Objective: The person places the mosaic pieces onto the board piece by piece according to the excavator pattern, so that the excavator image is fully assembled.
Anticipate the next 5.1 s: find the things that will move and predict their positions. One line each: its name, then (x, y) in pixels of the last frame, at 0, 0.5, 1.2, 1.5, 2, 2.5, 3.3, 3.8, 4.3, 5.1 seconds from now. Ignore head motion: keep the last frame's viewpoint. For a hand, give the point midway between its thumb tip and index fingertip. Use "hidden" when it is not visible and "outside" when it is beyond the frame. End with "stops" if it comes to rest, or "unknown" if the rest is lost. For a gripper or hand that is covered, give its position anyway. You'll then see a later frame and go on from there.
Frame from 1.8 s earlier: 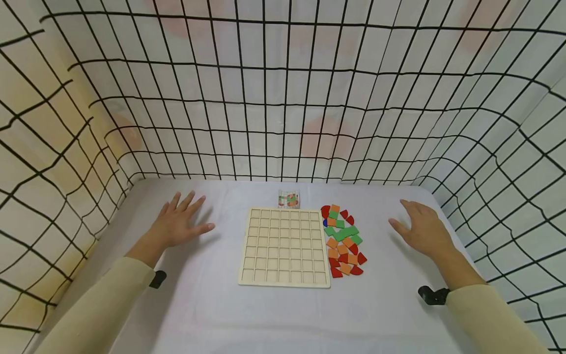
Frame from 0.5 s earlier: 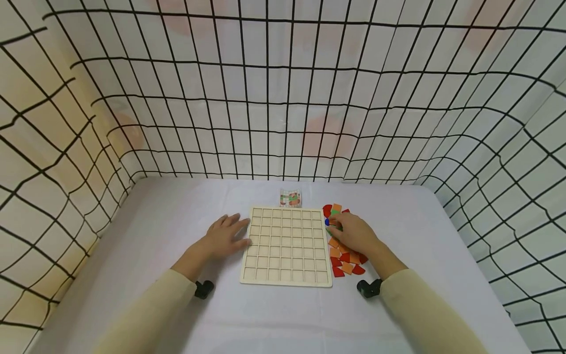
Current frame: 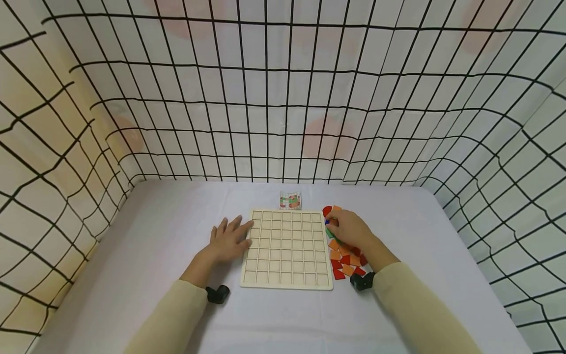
small blue mosaic piece: (327, 223) (328, 223) (329, 223) (329, 223) (331, 222) (325, 228) (320, 233) stops
right hand: (329, 223) (335, 224) (334, 221) (333, 222) (333, 223) (326, 231) (322, 236) (324, 232) (341, 211) (343, 208)

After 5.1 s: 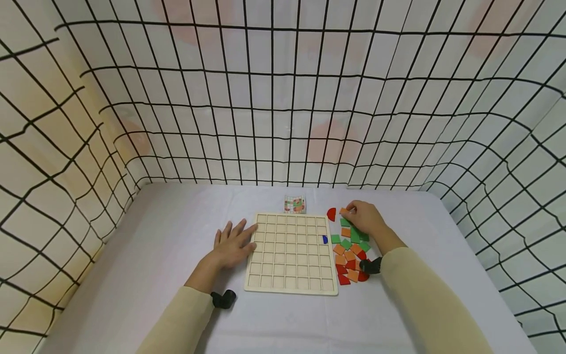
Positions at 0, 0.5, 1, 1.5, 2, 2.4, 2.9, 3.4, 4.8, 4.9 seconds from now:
orange square tile: (344, 211) (341, 216) (332, 233) (325, 248) stops
right hand: (347, 212) (344, 217) (335, 235) (328, 250) (326, 250) (327, 249) (328, 250) (328, 251) (362, 225) (361, 225)

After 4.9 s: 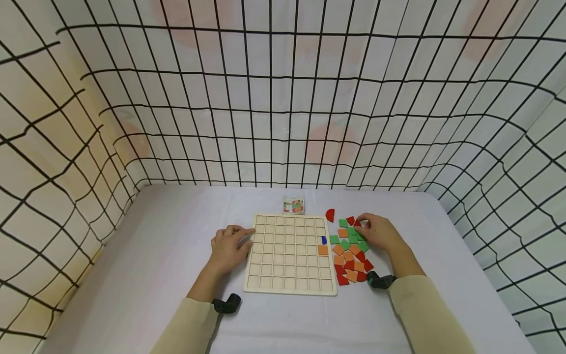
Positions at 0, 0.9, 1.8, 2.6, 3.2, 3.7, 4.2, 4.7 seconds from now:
red quarter-circle tile: (357, 224) (349, 232) (324, 259) stops
right hand: (359, 225) (343, 236) (326, 261) (328, 263) (336, 253) (358, 222) stops

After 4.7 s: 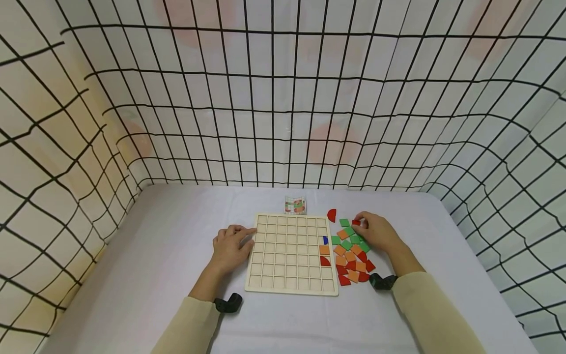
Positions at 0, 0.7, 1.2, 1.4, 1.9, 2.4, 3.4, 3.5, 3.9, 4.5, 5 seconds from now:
red quarter-circle tile: (356, 222) (353, 226) (339, 245) (335, 255) (326, 268) stops
right hand: (357, 224) (354, 230) (338, 248) (335, 258) (328, 271) (330, 272) (330, 268) (333, 265) (345, 251) (351, 241) (346, 232)

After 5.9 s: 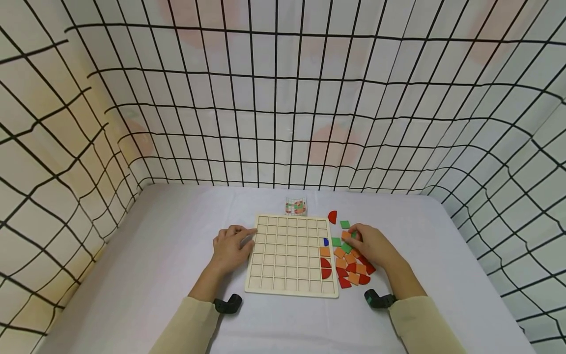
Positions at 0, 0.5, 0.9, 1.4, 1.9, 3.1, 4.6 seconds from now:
orange square tile: (347, 237) (332, 252) (318, 272) stops
orange square tile: (357, 250) (357, 250) (357, 250) (357, 250) hidden (358, 251) (321, 259)
right hand: (349, 237) (336, 255) (324, 275) (320, 276) (338, 259) (361, 253) (326, 261)

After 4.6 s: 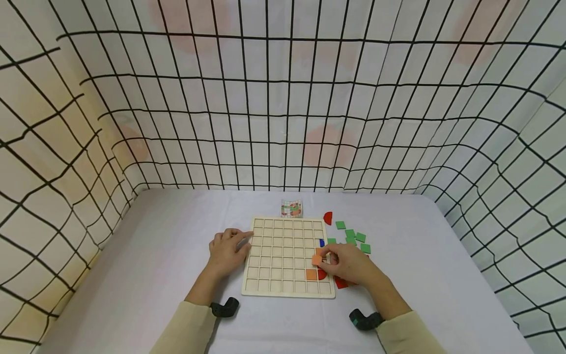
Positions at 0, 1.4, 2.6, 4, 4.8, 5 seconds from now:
green square tile: (342, 246) (342, 246) (342, 246) (332, 248) (314, 253) (312, 252)
right hand: (322, 262) (321, 259) (350, 248) (338, 252) (320, 257) (318, 256)

